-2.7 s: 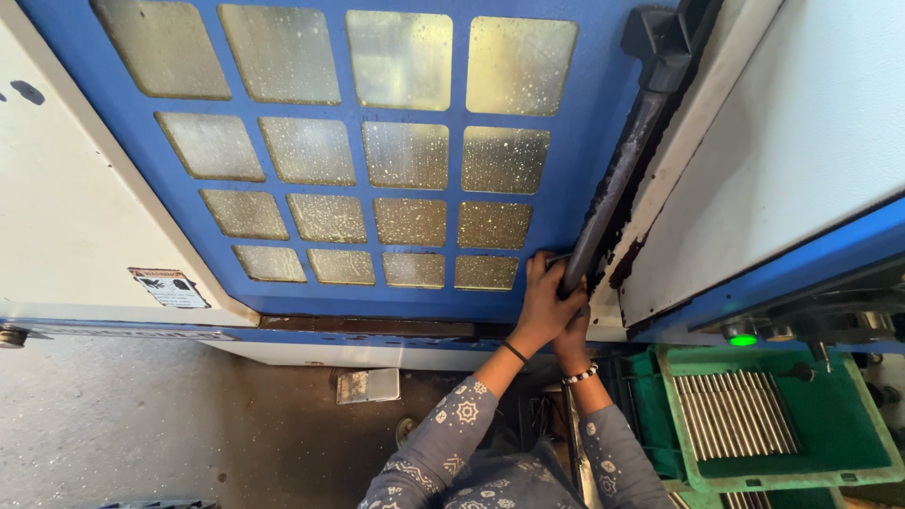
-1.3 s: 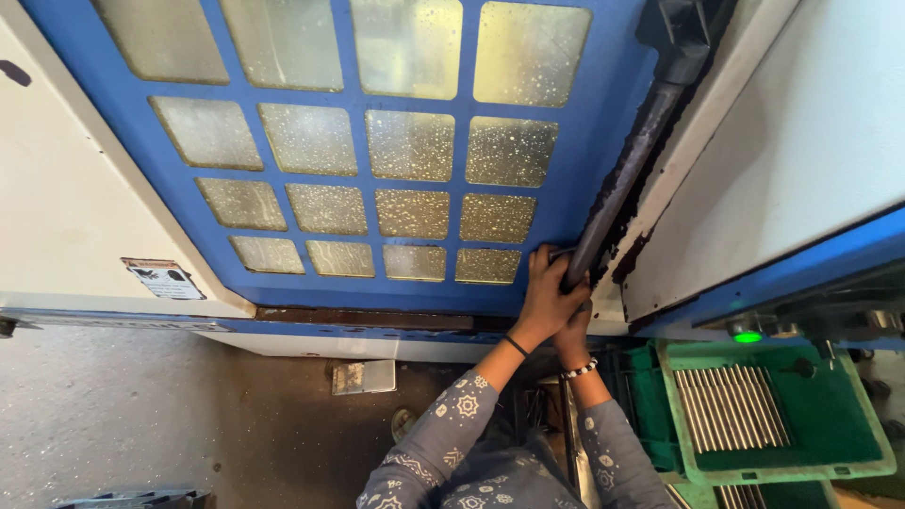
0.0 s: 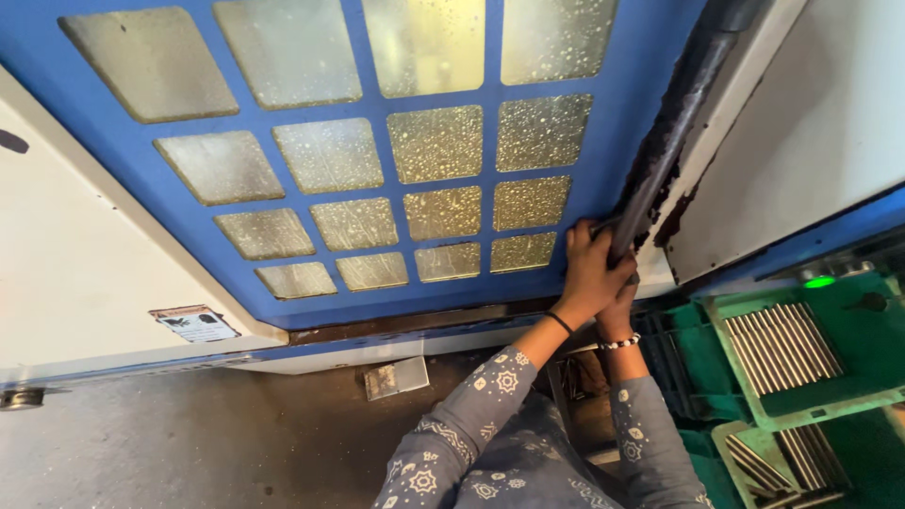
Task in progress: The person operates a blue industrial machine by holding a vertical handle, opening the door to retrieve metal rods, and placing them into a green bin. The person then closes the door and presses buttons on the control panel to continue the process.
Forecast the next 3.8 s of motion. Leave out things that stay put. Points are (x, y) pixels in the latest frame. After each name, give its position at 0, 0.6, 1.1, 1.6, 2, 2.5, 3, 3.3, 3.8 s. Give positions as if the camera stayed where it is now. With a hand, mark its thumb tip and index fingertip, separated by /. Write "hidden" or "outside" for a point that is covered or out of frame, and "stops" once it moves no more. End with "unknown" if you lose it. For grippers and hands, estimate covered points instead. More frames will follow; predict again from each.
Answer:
blue sliding machine door with windows: (393, 189) (385, 184) (395, 170) (394, 174) (399, 180) (382, 179) (325, 182) (358, 178) (234, 164)
short metal rod: hidden hidden hidden hidden hidden (597, 224) (545, 232) (488, 244) (367, 256)
air blow gun with hose: hidden hidden hidden hidden hidden hidden (623, 361) (614, 343) (531, 269)
left hand: (630, 259)/(619, 231) (627, 250)/(614, 224) (632, 247)/(625, 217) (632, 259)/(624, 230) (625, 264)/(610, 242) (619, 266)/(603, 245) (570, 264)/(566, 245) (517, 266)/(511, 259) (405, 268)/(386, 259)
right hand: (594, 265)/(604, 248) (588, 262)/(607, 234) (591, 259)/(604, 229) (595, 266)/(605, 238) (592, 268)/(604, 246) (603, 278)/(612, 250) (631, 336)/(617, 341) (620, 324)/(603, 338) (538, 249)/(534, 265)

